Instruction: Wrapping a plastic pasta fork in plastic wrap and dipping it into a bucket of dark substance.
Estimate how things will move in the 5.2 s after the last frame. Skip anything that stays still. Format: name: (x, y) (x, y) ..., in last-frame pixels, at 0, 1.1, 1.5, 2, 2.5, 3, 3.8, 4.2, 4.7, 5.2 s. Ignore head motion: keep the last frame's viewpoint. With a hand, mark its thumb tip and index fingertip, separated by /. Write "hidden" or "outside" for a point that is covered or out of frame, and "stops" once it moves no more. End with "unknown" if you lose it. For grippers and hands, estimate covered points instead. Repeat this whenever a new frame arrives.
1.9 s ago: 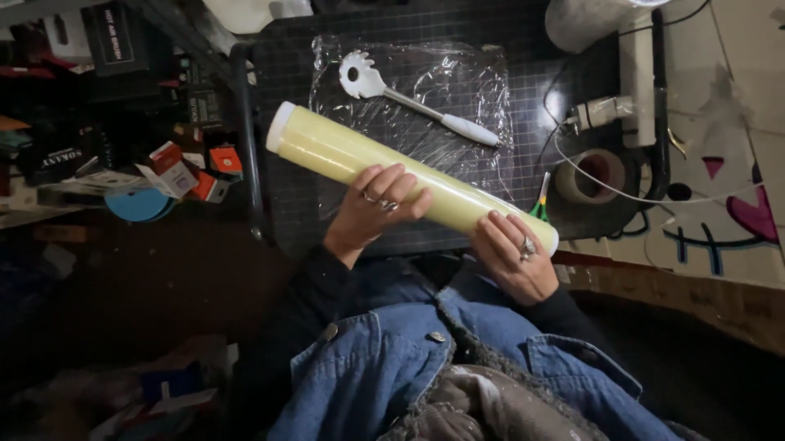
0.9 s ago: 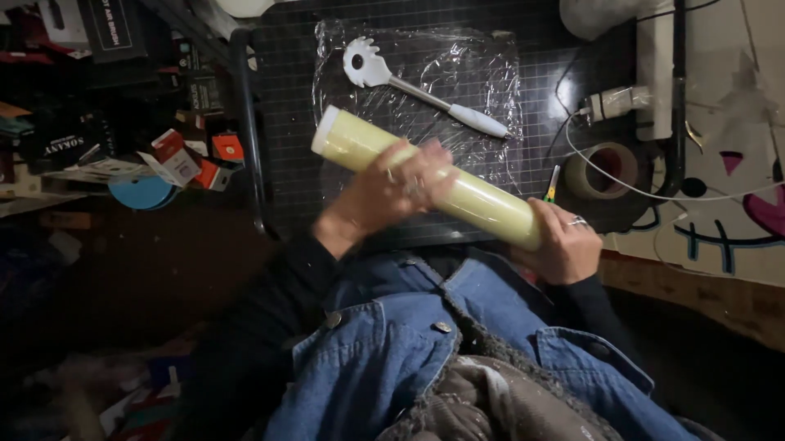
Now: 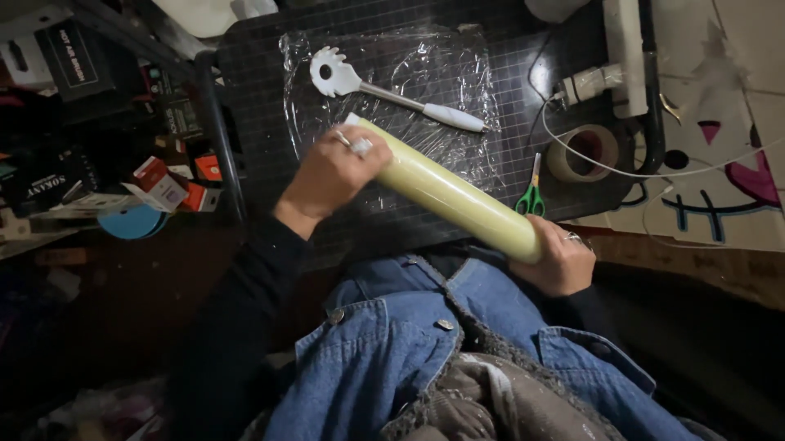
yellowish roll of plastic wrap: (444, 191) (641, 104) (683, 93) (680, 62) (701, 58) (693, 37) (676, 13) (664, 17) (658, 19) (652, 29)
white speckled cylindrical container: (558, 6) (558, 6) (558, 6) (558, 6) (558, 6) outside outside outside outside outside
left hand: (388, 156)/(387, 148) (414, 168)/(406, 139) (432, 167)/(428, 138) (404, 170)/(400, 146) (436, 139)/(433, 96) outside outside outside (567, 21)/outside (559, 22)/outside
right hand: (506, 261)/(528, 218) (586, 242)/(627, 209) (636, 208)/(683, 187) (645, 182)/(701, 161) (663, 177)/(717, 151) (659, 179)/(713, 146) (640, 160)/(728, 101) (630, 136)/(705, 88) (620, 131)/(689, 83) (612, 131)/(690, 76)

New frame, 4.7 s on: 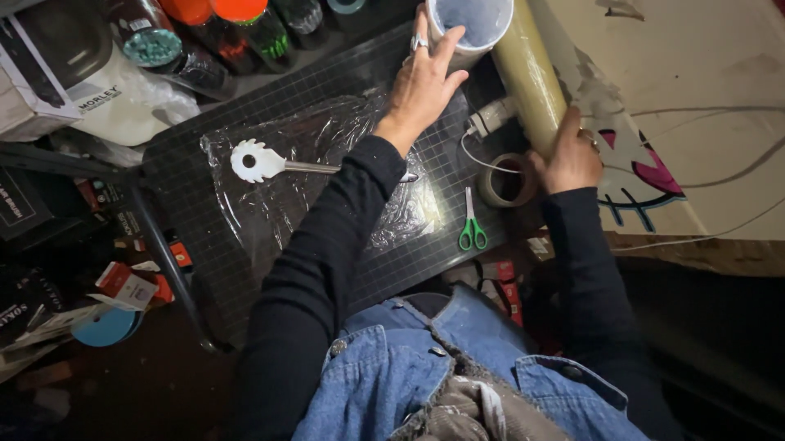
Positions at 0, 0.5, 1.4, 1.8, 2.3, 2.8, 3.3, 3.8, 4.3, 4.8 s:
yellowish roll of plastic wrap: (530, 67) (527, 77) (546, 132) stops
white pasta fork with metal shaft: (320, 168) (320, 168) (320, 168) (320, 168) (320, 168) (320, 168) (320, 168) (320, 168) (320, 168) (330, 211)
clear sheet of plastic wrap: (319, 181) (319, 181) (319, 181) (330, 219) (336, 229) (343, 228) (345, 227) (344, 226) (349, 215) (357, 215)
white speckled cylindrical container: (467, 25) (462, 37) (428, 105) stops
left hand: (461, 76)/(462, 28) (452, 81)/(440, 13) (301, 300)/(290, 287) (295, 318)/(281, 303) (313, 340)/(293, 317) (282, 312)/(275, 298) (291, 272)/(273, 244) (277, 278)/(264, 243) (239, 205)/(227, 184) (245, 172)/(237, 171)
right hand: (537, 156)/(579, 108) (530, 158)/(576, 104) (424, 266)/(414, 237) (433, 280)/(429, 247) (445, 285)/(441, 253) (432, 282)/(425, 257) (370, 289)/(359, 245) (373, 293)/(361, 248) (361, 267)/(356, 216) (354, 218)/(342, 193)

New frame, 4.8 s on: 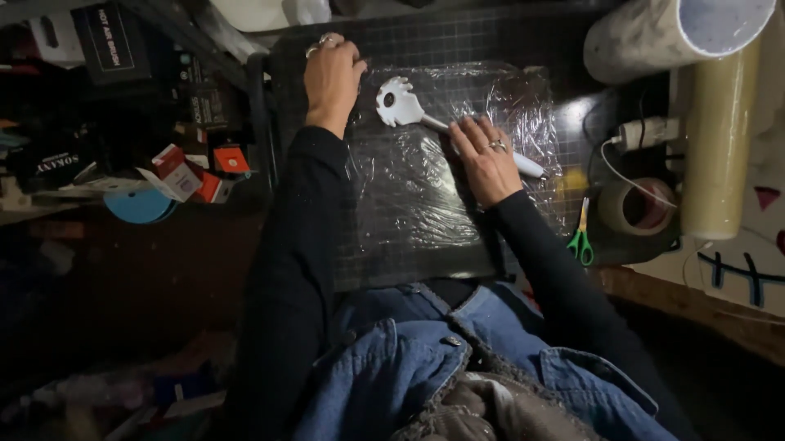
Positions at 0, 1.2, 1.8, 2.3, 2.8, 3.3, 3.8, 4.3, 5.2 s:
white pasta fork with metal shaft: (456, 132) (452, 133) (453, 133) (452, 136) (451, 135) (448, 135) (443, 125) stops
left hand: (360, 66)/(352, 62) (387, 66)/(381, 56) (407, 89)/(410, 74) (383, 84)/(377, 83) (381, 83)/(375, 79) (379, 89)/(388, 76) (381, 85)/(390, 68) (381, 91)/(389, 75) (387, 90)/(384, 72)
right hand: (455, 154)/(454, 124) (446, 152)/(440, 126) (449, 151)/(441, 127) (451, 150)/(441, 126) (449, 150)/(440, 126) (447, 150)/(438, 126) (421, 71)/(411, 45) (401, 97)/(404, 86) (400, 88)/(396, 77)

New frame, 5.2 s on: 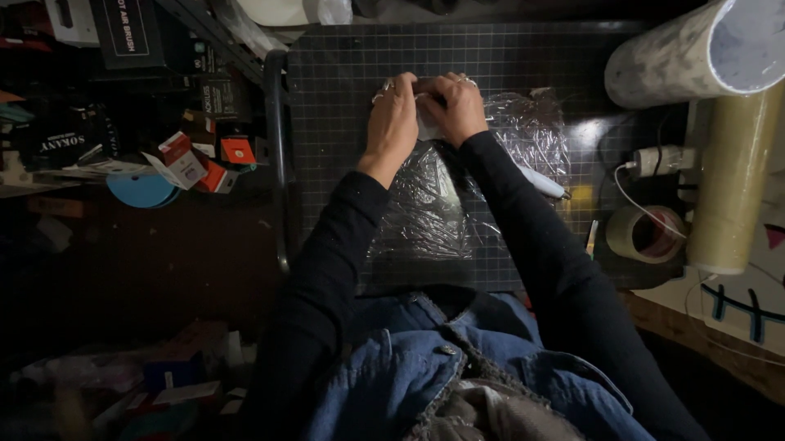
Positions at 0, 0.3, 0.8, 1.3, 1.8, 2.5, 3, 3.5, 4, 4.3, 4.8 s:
clear sheet of plastic wrap: (465, 170) (466, 170) (469, 173) (469, 173) (468, 172) (467, 174) (471, 174) (468, 173) (467, 171) (470, 171) (480, 173)
left hand: (413, 101)/(412, 83) (409, 103)/(412, 84) (406, 116)/(413, 91) (410, 110)/(412, 82) (398, 147)/(379, 123) (422, 145)/(419, 145) (436, 160)/(436, 155) (408, 133)/(407, 113) (419, 125)/(418, 89) (416, 113)/(425, 84) (432, 100)/(436, 91)
right hand: (426, 100)/(423, 89) (424, 100)/(428, 95) (431, 103)/(430, 95) (430, 106)/(436, 72) (433, 104)/(431, 92) (431, 109)/(429, 96) (433, 108)/(433, 96) (433, 104)/(434, 95) (434, 108)/(435, 98) (448, 104)/(455, 78) (410, 229)/(408, 215)

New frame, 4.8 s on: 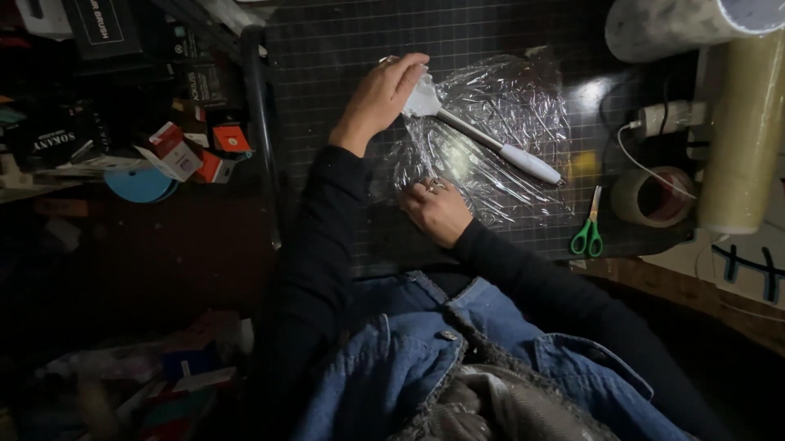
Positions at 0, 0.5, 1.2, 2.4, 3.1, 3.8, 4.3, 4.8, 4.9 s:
white pasta fork with metal shaft: (475, 134) (473, 135) (481, 143) (484, 145) (465, 164) (464, 158) (458, 161) (493, 158) (498, 155)
clear sheet of plastic wrap: (476, 145) (485, 136) (498, 118) (494, 117) (487, 131) (478, 159) (468, 164) (458, 171) (458, 169)
left hand: (421, 69)/(425, 59) (419, 73)/(425, 61) (419, 135)/(430, 105) (414, 105)/(415, 99) (386, 125)/(406, 99) (395, 125)/(388, 103) (409, 157)/(372, 122) (377, 143)/(379, 137) (378, 141)/(378, 135)
right hand: (407, 206)/(404, 193) (452, 185)/(451, 180) (543, 112)/(544, 107) (542, 81)/(544, 79) (515, 99)/(521, 92) (419, 270)/(405, 259) (462, 173)/(462, 159) (489, 164)/(489, 147) (494, 162)/(492, 144)

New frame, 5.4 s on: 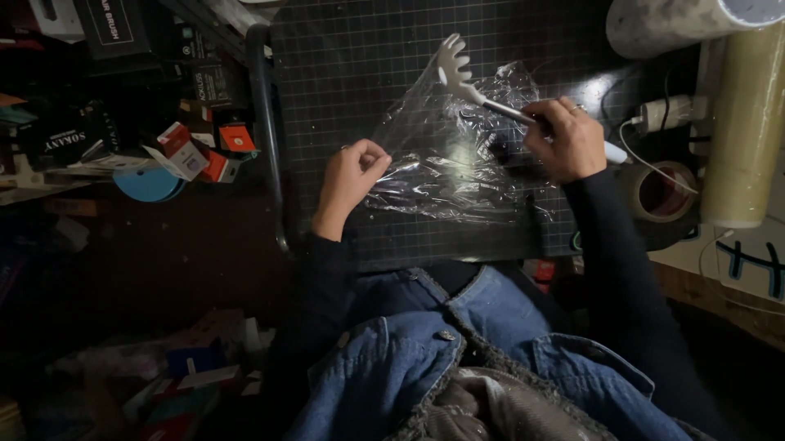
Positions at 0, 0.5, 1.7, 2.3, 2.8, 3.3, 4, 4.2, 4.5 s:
white pasta fork with metal shaft: (530, 120) (550, 85) (512, 88) (499, 148) (457, 166) (454, 158) (459, 150) (462, 143) (464, 146)
clear sheet of plastic wrap: (456, 149) (451, 149) (440, 154) (448, 155) (445, 149) stops
left hand: (390, 164)/(386, 160) (373, 169)/(364, 172) (359, 213)/(347, 212) (361, 224)/(350, 213) (365, 236)/(365, 229) (366, 235)/(366, 224) (368, 236)/(365, 224) stops
right hand: (529, 127)/(526, 110) (547, 94)/(548, 75) (507, 95)/(522, 73) (491, 161)/(498, 137) (441, 179)/(441, 165) (439, 172)/(441, 156) (451, 160)/(451, 145) (454, 155)/(454, 138) (447, 157)/(450, 144)

